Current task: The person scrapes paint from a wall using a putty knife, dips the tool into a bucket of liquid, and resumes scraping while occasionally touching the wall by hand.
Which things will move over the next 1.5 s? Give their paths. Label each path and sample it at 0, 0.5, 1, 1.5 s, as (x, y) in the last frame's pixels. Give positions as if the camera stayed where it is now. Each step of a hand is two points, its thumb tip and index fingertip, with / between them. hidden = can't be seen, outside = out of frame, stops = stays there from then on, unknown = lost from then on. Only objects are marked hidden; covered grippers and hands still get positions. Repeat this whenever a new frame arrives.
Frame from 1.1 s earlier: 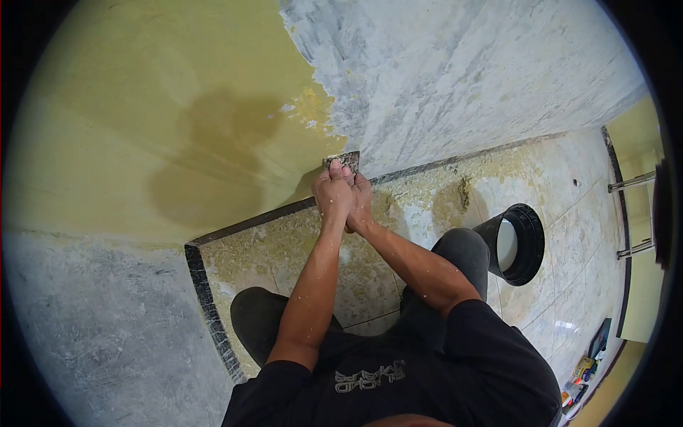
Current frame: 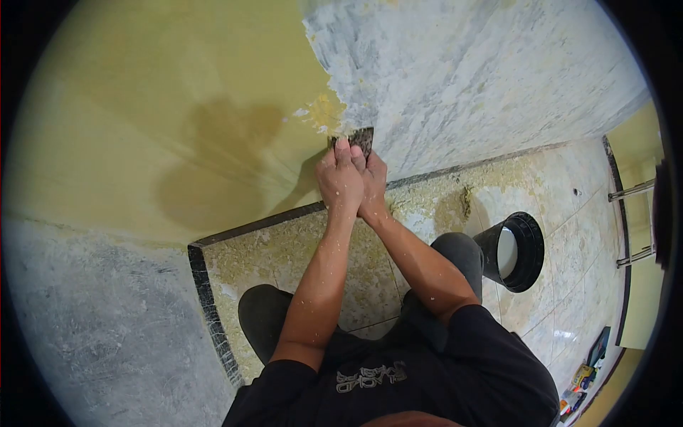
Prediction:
metal putty knife: (354, 142) (358, 163) (359, 162) (357, 155)
left hand: (342, 141)/(349, 155) (350, 163)/(361, 169) (350, 163)/(360, 168) (346, 155)/(357, 163)
right hand: (352, 150)/(347, 162) (362, 168)/(356, 175) (361, 167)/(356, 172) (357, 158)/(352, 167)

